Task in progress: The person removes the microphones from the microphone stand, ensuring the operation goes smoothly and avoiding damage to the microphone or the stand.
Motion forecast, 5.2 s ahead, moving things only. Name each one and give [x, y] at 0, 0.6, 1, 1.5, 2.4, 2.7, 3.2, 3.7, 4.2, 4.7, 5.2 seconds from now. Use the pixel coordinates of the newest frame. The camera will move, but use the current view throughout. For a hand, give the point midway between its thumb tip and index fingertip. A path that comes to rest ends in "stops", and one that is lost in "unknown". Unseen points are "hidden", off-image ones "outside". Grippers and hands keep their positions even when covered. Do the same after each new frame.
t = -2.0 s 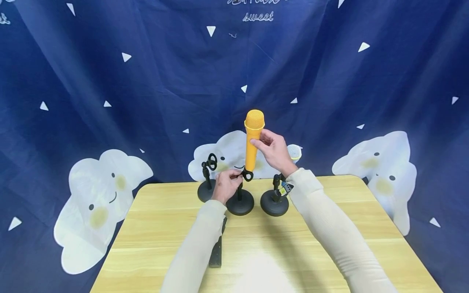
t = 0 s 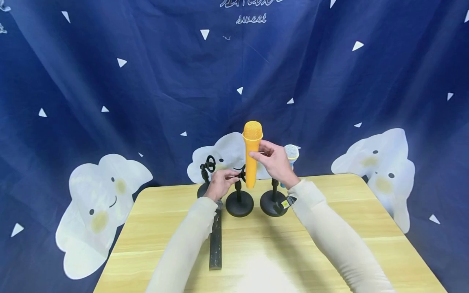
yellow toy microphone: [252, 155] [250, 168] [249, 175] [248, 180] [249, 185] [249, 188] [248, 193] [247, 197] [248, 202] [248, 208] [245, 216]
black microphone stand with round base: [239, 195] [238, 194] [238, 193] [238, 191] [238, 189] [238, 188] [238, 186] stops
left hand: [238, 177] [238, 175] [237, 174] [237, 172] [237, 170] [238, 169] [238, 167] stops
right hand: [249, 149] [248, 162] [246, 169] [245, 174] [246, 178] [246, 181] [246, 185] [245, 188] [245, 194] [245, 198] [242, 205]

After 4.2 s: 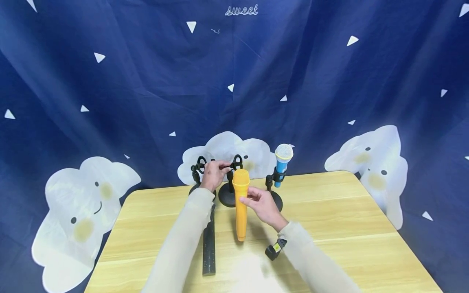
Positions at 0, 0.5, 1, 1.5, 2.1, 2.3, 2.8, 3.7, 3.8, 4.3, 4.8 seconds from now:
yellow toy microphone: [241, 205] [241, 211] [239, 219] [241, 224] [242, 225] [242, 225] [241, 226] [239, 230] [239, 231] [238, 232] [237, 235]
right hand: [238, 196] [238, 201] [235, 208] [237, 211] [239, 213] [239, 213] [239, 214] [235, 217] [235, 217] [233, 220] [232, 222]

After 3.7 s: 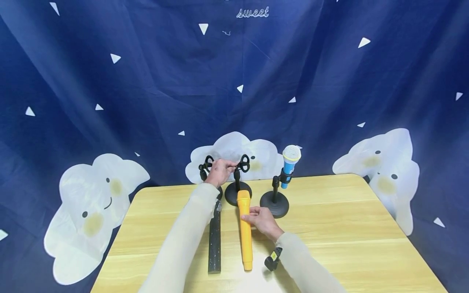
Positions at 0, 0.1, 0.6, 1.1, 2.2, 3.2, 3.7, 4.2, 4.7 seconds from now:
yellow toy microphone: [245, 230] [246, 231] [244, 232] [242, 234] [242, 237] stops
right hand: [242, 216] [241, 217] [239, 220] [238, 222] [238, 225] [238, 226] [237, 227] [237, 227] [241, 223]

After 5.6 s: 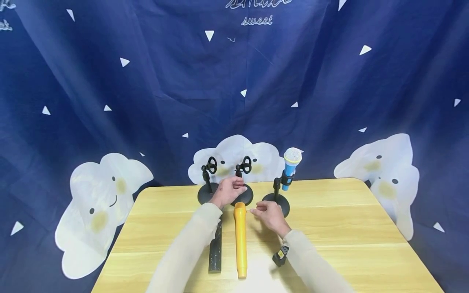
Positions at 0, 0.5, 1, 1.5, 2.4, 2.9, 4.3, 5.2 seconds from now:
left hand: [245, 185] [249, 187] [253, 186] [258, 185] [266, 183] [272, 181] [269, 182] [267, 184]
right hand: [253, 209] [258, 206] [266, 199] [277, 192] [290, 183] [293, 176] [285, 175] [279, 177]

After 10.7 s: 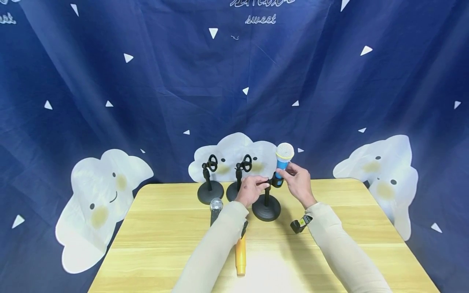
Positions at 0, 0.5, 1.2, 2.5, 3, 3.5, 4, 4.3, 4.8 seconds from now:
blue toy microphone with white head: [282, 164] [282, 163] [283, 160] [285, 157] [286, 156] [286, 155] [287, 154] [287, 155] [290, 161]
right hand: [279, 172] [279, 170] [281, 170] [283, 166] [283, 164] [282, 162] [284, 162] [284, 163] [287, 169]

